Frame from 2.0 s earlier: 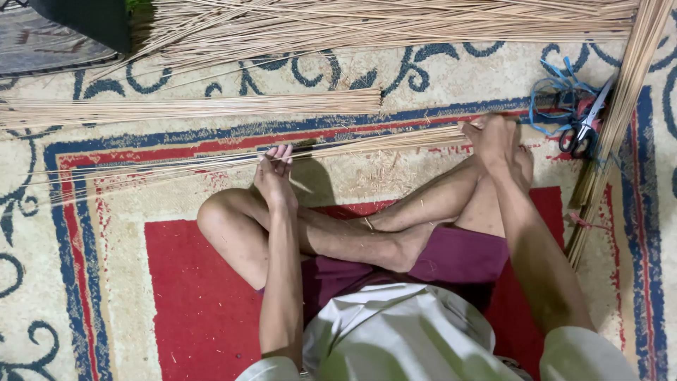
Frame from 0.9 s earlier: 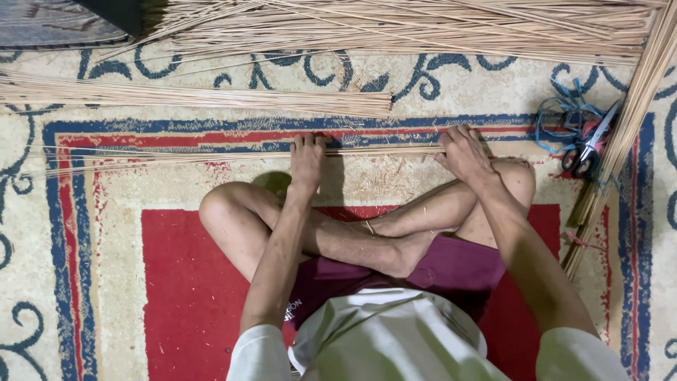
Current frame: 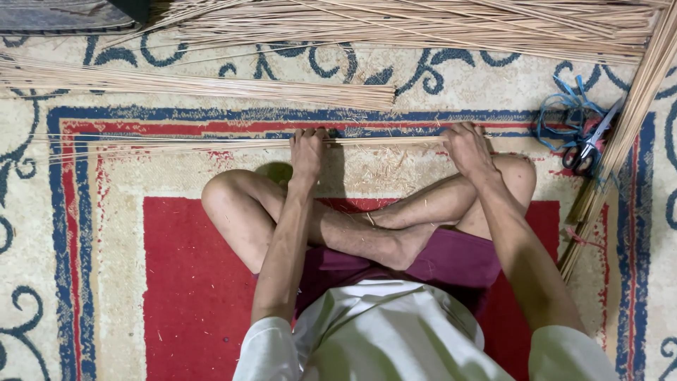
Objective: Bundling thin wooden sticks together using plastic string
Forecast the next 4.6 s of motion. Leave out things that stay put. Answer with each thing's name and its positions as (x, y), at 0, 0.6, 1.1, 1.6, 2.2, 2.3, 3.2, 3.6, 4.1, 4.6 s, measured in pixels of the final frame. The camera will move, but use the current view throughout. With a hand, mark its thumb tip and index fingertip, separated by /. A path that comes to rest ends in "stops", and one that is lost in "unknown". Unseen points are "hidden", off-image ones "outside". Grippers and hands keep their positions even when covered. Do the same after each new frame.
left hand: (326, 150)/(324, 143) (328, 144)/(327, 136) (327, 145)/(326, 139) (330, 146)/(330, 138) (334, 147)/(334, 139) stops

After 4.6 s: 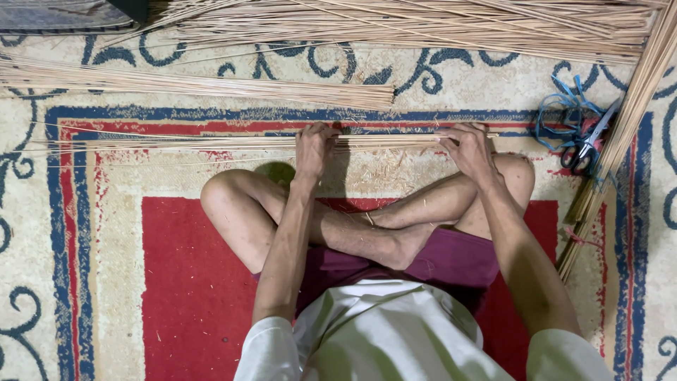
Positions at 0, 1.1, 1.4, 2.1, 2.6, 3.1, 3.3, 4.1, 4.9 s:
thin bundle of wooden sticks: (277, 142) (277, 143) (277, 143) (276, 147) (329, 107) (298, 127) (329, 130) (362, 127) (333, 136)
left hand: (337, 142)/(339, 137) (334, 141)/(338, 136) (338, 139)/(340, 138) (334, 155)/(332, 138) (269, 109)/(269, 119) (345, 116)/(351, 109) (361, 120)/(370, 113) (357, 138)/(353, 132) (307, 145)/(311, 130)
right hand: (437, 140)/(437, 134) (437, 137)/(435, 131) (436, 136)/(434, 129) (429, 153)/(438, 143) (494, 99)/(513, 93) (472, 111)/(482, 93) (427, 130)/(444, 116) (475, 123)/(476, 122) (437, 139)/(441, 136)

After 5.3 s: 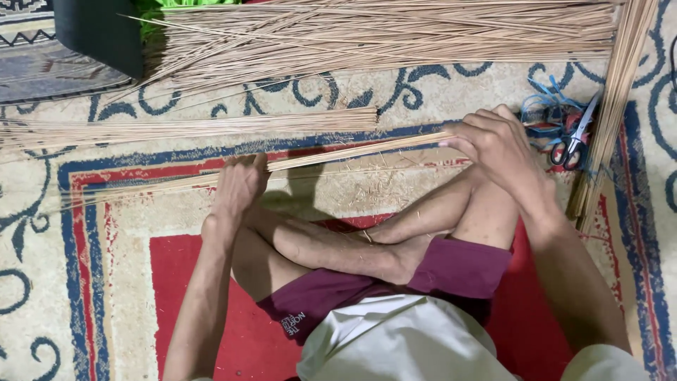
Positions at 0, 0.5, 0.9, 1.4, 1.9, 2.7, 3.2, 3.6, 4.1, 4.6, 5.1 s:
thin bundle of wooden sticks: (296, 162) (278, 183) (275, 183) (277, 183) (277, 185) (270, 188) (346, 156) (370, 162) (401, 150) (438, 150) (465, 139)
left hand: (263, 178)/(260, 169) (364, 168)/(356, 144) (364, 160)/(347, 162) (369, 165)/(333, 176) (369, 175)/(343, 181) (369, 172)/(362, 176) (303, 163)/(287, 162) (356, 171)/(347, 145) (128, 181)/(142, 190) (234, 168)/(233, 169) (146, 195)/(141, 191)
right hand: (444, 143)/(449, 135) (484, 131)/(501, 138) (463, 157)/(459, 141) (490, 126)/(485, 129) (448, 156)/(454, 142) (434, 186)/(426, 133) (477, 162)/(482, 161) (399, 164)/(413, 151) (489, 147)/(495, 144) (399, 173)/(422, 151) (430, 153)/(461, 154)

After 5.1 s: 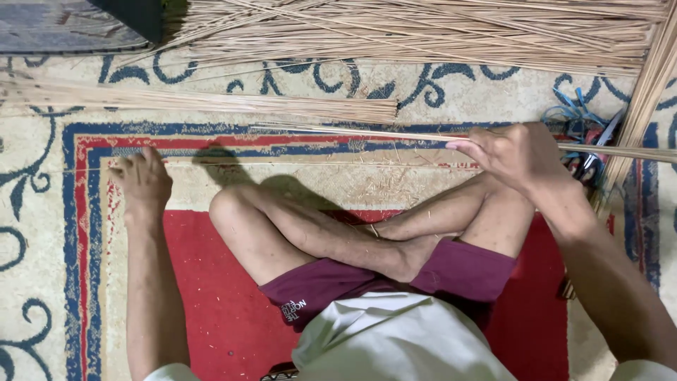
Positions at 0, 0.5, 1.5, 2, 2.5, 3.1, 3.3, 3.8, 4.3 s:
thin bundle of wooden sticks: (492, 142) (507, 152) (475, 156) (488, 156) (448, 165) (389, 164) (380, 185) (323, 178) (261, 193)
left hand: (155, 166)/(149, 160) (357, 174)/(350, 156) (267, 171)/(255, 166) (183, 174)/(188, 125) (347, 171)/(349, 172) (325, 173)/(321, 167) (367, 193)/(364, 183) (336, 178)/(336, 171) (387, 185)/(384, 180)
right hand: (454, 152)/(485, 157) (418, 166)/(438, 161) (431, 163)/(453, 162) (432, 160)/(460, 165) (396, 178)/(410, 164) (440, 174)/(452, 173) (391, 182)/(405, 182) (447, 177)/(447, 171) (410, 184)/(417, 182)

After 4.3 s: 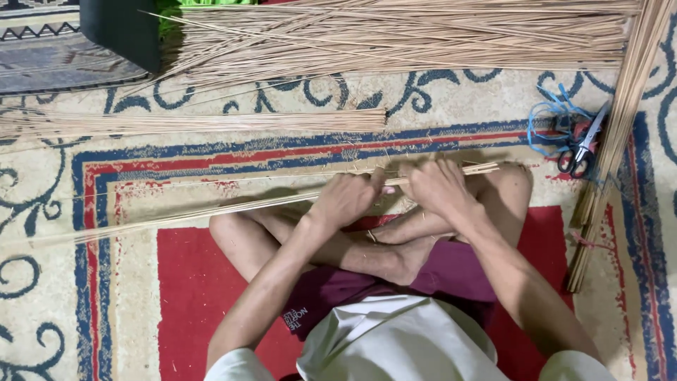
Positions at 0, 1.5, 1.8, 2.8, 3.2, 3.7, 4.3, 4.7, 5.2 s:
thin bundle of wooden sticks: (259, 204) (242, 200) (243, 200) (228, 207) (219, 193) (212, 176) (228, 149) (222, 125) hidden
left hand: (378, 189)/(376, 184) (403, 183)/(384, 186) (402, 181)/(382, 186) (394, 176)/(376, 177) (389, 171)/(371, 170) (387, 165)/(372, 167) (380, 153)/(361, 152) (297, 131)/(297, 126) (298, 139)/(293, 126)
right hand: (403, 186)/(410, 185) (458, 188)/(462, 173) (458, 186)/(465, 173) (443, 162)/(446, 157) (432, 164)/(437, 159) (480, 112)/(442, 103) (382, 161)/(389, 150) (393, 136)/(400, 131) (368, 137)/(372, 106)

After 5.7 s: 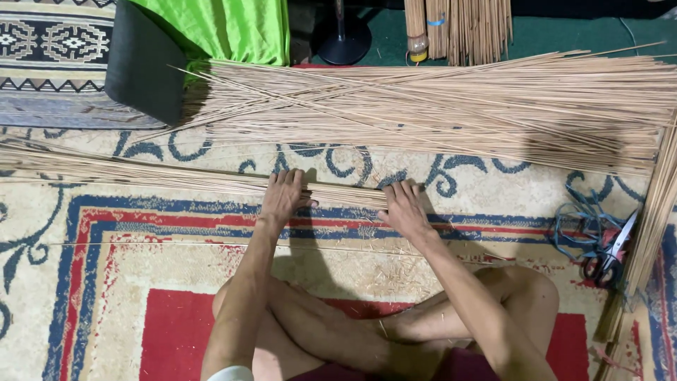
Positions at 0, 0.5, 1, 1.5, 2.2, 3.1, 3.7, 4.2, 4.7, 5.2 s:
thicker bundle of wooden sticks: (206, 181) (203, 187) (220, 215) (255, 240) (252, 233) (277, 239) (277, 245) (325, 225) (302, 244) (267, 204)
left hand: (307, 207)/(297, 179) (306, 201)/(301, 187) (350, 225)/(356, 202) (395, 256)/(398, 242) (347, 245)/(349, 229) (357, 216)/(337, 242) (375, 233)/(361, 232) (294, 210)/(284, 221) (364, 240)/(359, 231) (305, 207)/(294, 205)
right hand: (380, 215)/(386, 191) (387, 211)/(390, 198) (407, 232)/(414, 227) (546, 241)/(474, 199) (443, 262)/(444, 246) (479, 231)/(491, 225) (485, 245)/(494, 227) (453, 241)/(457, 229) (504, 240)/(506, 224) (574, 236)/(588, 253)

